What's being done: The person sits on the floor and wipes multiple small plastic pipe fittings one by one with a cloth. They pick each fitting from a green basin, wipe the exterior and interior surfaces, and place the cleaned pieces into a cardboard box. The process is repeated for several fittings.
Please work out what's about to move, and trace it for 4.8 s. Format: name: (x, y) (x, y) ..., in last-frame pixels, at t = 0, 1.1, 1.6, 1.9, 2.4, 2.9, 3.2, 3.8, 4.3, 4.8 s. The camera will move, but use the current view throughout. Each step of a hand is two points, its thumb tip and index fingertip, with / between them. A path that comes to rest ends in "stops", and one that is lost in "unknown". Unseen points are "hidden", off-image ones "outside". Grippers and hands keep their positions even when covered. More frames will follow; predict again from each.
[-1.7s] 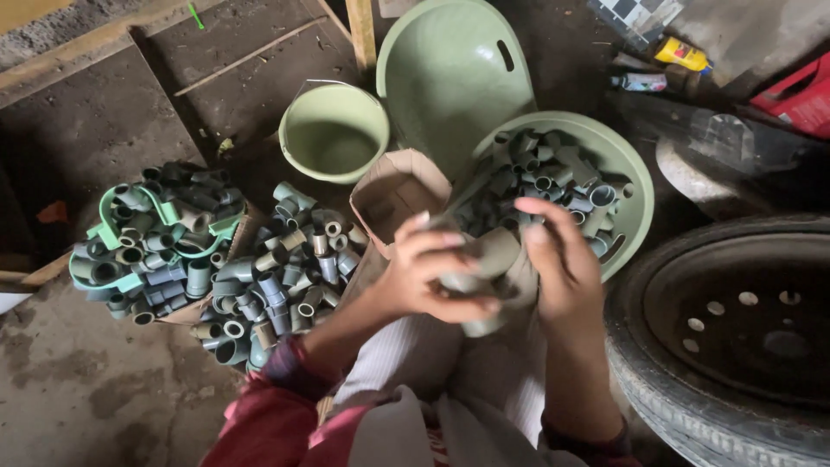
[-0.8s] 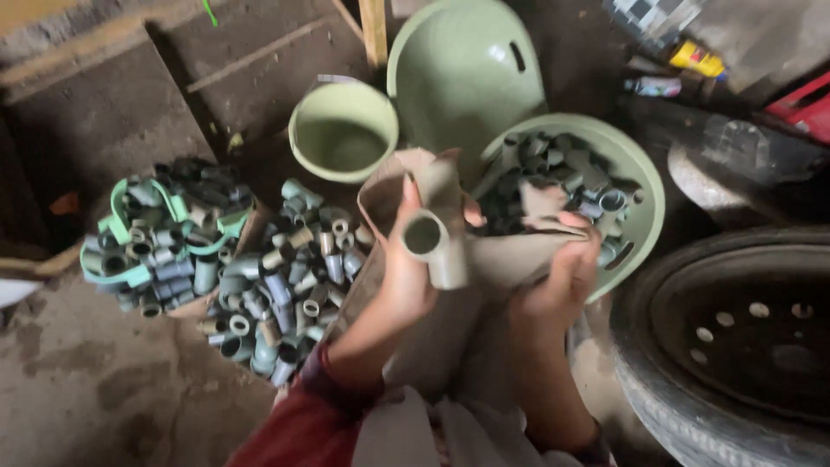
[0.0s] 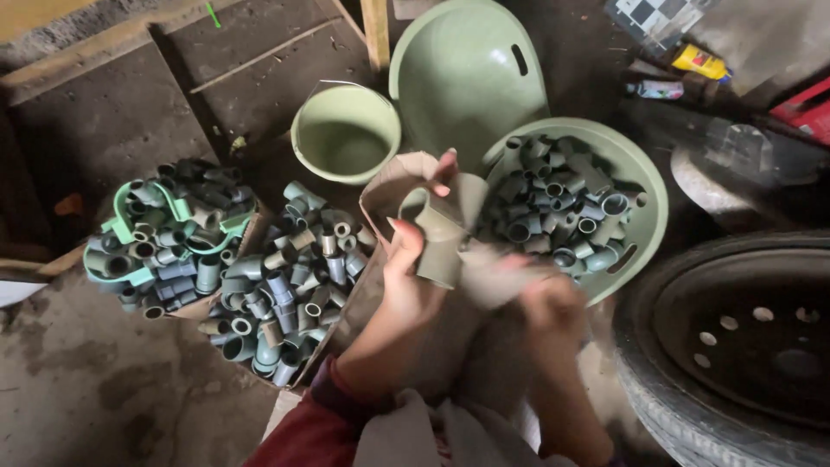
grey plastic tee pipe fitting: (437, 236) (456, 267) (470, 267) (463, 265) (480, 241) (462, 248) (469, 261) (465, 273) (461, 270) (437, 251)
beige wiping cloth: (493, 272) (481, 232) (522, 220) (495, 230) (448, 264) (469, 246) (547, 221) (498, 243) (519, 209) (508, 273)
left hand: (399, 219)/(432, 193) (411, 216)/(457, 214) (416, 229)/(475, 224) (416, 224)/(473, 217) (415, 211)/(471, 223) (417, 197)/(472, 213) (429, 212)/(472, 213) (440, 241)/(478, 248) (428, 241)/(474, 259) (411, 238)/(465, 228)
right hand: (523, 283)/(513, 279) (484, 262)/(467, 248) (510, 263)/(494, 251) (500, 257)/(482, 254) (460, 304)/(443, 294) (467, 281)/(454, 273) (561, 245)/(539, 215) (483, 304)/(486, 282) (524, 290)/(522, 236) (552, 277)/(552, 242)

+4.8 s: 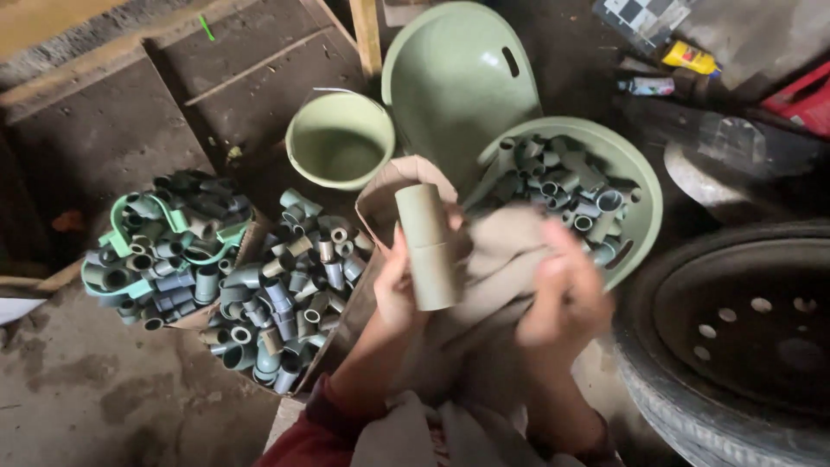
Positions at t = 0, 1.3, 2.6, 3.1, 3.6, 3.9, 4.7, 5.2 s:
grey plastic tee pipe fitting: (427, 246) (440, 242) (442, 231) (409, 213) (468, 242) (493, 251) (475, 246) (474, 244)
beige wiping cloth: (499, 266) (467, 252) (471, 281) (450, 228) (524, 243) (501, 226) (522, 247) (517, 252)
left hand: (400, 234)/(455, 223) (461, 251)/(450, 207) (412, 194)/(413, 190) (400, 202)/(400, 177) (464, 246)/(453, 219) (470, 263)/(480, 232) (471, 262)/(455, 220) (474, 267)/(431, 219)
right hand: (542, 268)/(541, 234) (484, 230)/(480, 173) (496, 266)/(510, 279) (455, 272)/(437, 243) (548, 251)/(556, 228) (507, 264)/(521, 228) (527, 285)/(516, 262) (505, 271)/(545, 222)

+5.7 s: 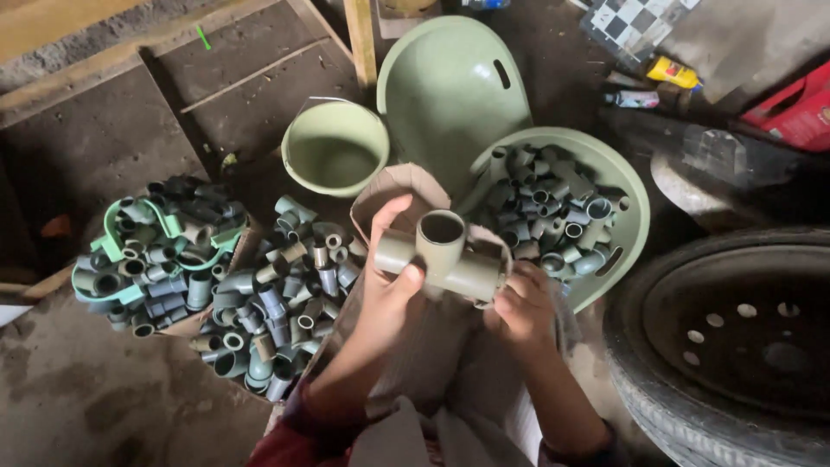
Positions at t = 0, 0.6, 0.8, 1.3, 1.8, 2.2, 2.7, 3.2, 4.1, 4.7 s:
grey plastic tee pipe fitting: (441, 257) (428, 282) (368, 251) (408, 250) (418, 281) (429, 271) (420, 210) (406, 224) (387, 225) (387, 225)
beige wiping cloth: (490, 253) (473, 262) (462, 300) (439, 305) (458, 267) (471, 360) (479, 343) stops
left hand: (409, 275)/(395, 207) (443, 320)/(451, 268) (345, 254)/(389, 212) (364, 230)/(378, 211) (389, 260)/(393, 205) (399, 256)/(409, 204) (408, 214)/(382, 164) (366, 212)/(356, 193) (466, 241)/(475, 238) (483, 263)/(469, 263)
right hand: (478, 305)/(485, 301) (492, 296)/(493, 226) (539, 281)/(543, 233) (458, 319)/(435, 298) (479, 311)/(475, 283) (489, 323)/(477, 307) (485, 262)/(488, 228) (426, 224)/(426, 208) (499, 201)/(506, 207) (482, 264)/(488, 263)

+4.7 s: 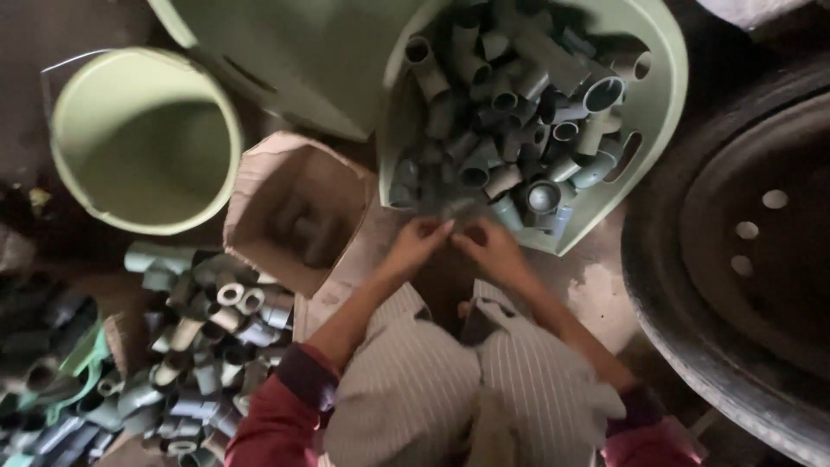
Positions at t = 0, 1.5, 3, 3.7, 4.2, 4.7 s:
beige wiping cloth: (493, 428) outside (467, 389) (365, 379) (425, 367) (363, 349)
blue-green plastic elbow pipe fitting: (459, 210) outside outside outside outside outside
left hand: (454, 227)/(437, 220) outside outside outside outside outside

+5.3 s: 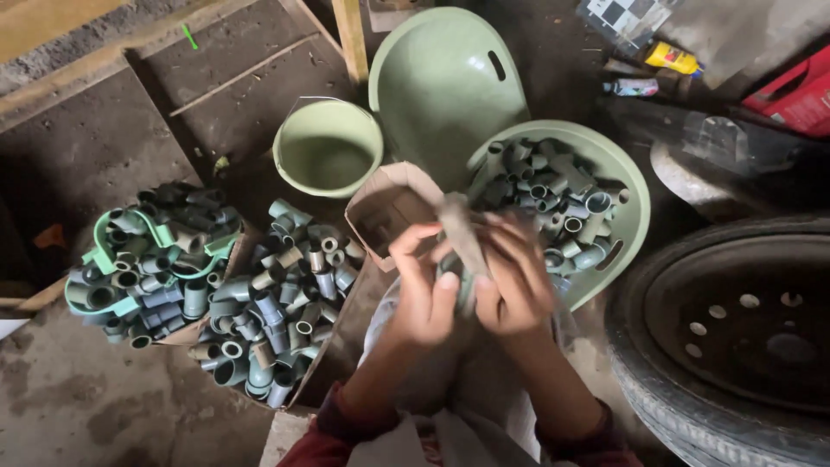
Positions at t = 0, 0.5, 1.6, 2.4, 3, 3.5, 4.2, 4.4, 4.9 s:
beige wiping cloth: (462, 236) (469, 240) (513, 223) (454, 218) (499, 247) (450, 273) (465, 271) (481, 283) (450, 266)
blue-green plastic elbow pipe fitting: (453, 275) (451, 271) (468, 254) (427, 234) (429, 256) (419, 267) (441, 275) stops
left hand: (452, 278)/(434, 228) (444, 265)/(421, 239) (450, 264)/(444, 213) (404, 244)/(412, 218) (397, 244)/(417, 209) (420, 264)/(423, 232) (407, 253)/(441, 240) (405, 249)/(441, 234) (413, 236)/(453, 234)
right hand: (468, 268)/(474, 247) (504, 280)/(481, 260) (523, 258)/(522, 248) (479, 282)/(476, 278) (523, 256)/(525, 253) (451, 296)/(444, 298) (479, 287)/(472, 285) (503, 291)/(479, 277) (463, 280)/(446, 268)

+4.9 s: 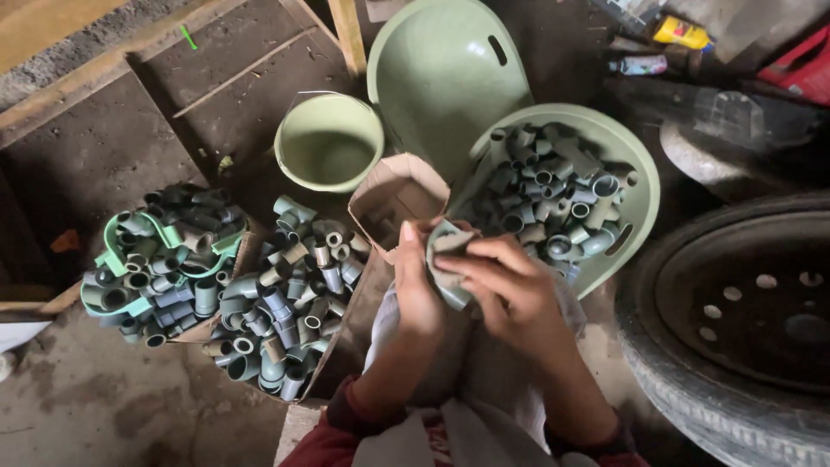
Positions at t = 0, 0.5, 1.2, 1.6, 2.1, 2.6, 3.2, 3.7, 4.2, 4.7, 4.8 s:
beige wiping cloth: (450, 257) (453, 253) (456, 253) (475, 250) (500, 258) (463, 275) (445, 263) (465, 277) (436, 236) (499, 251) (472, 249)
blue-green plastic elbow pipe fitting: (445, 263) (440, 261) (449, 259) (438, 259) (441, 258) (436, 269) (428, 281) (445, 248) (426, 258) (438, 263) (441, 273)
left hand: (413, 227)/(453, 224) (423, 222)/(454, 226) (421, 228)/(427, 210) (404, 220)/(440, 208) (393, 218)/(438, 218) (405, 226)/(427, 226) (384, 263)/(428, 237) (427, 258)/(447, 210) (397, 238)/(426, 203) (390, 237)/(435, 215) (397, 249)/(443, 224)
right hand: (464, 270)/(446, 259) (471, 268)/(453, 259) (468, 265)/(447, 259) (494, 252)/(475, 245) (525, 265)/(506, 262) (477, 276)/(459, 266) (457, 304)/(446, 272) (448, 289)/(464, 281) (443, 281)/(428, 262) (524, 273)/(532, 246) (480, 280)/(480, 247)

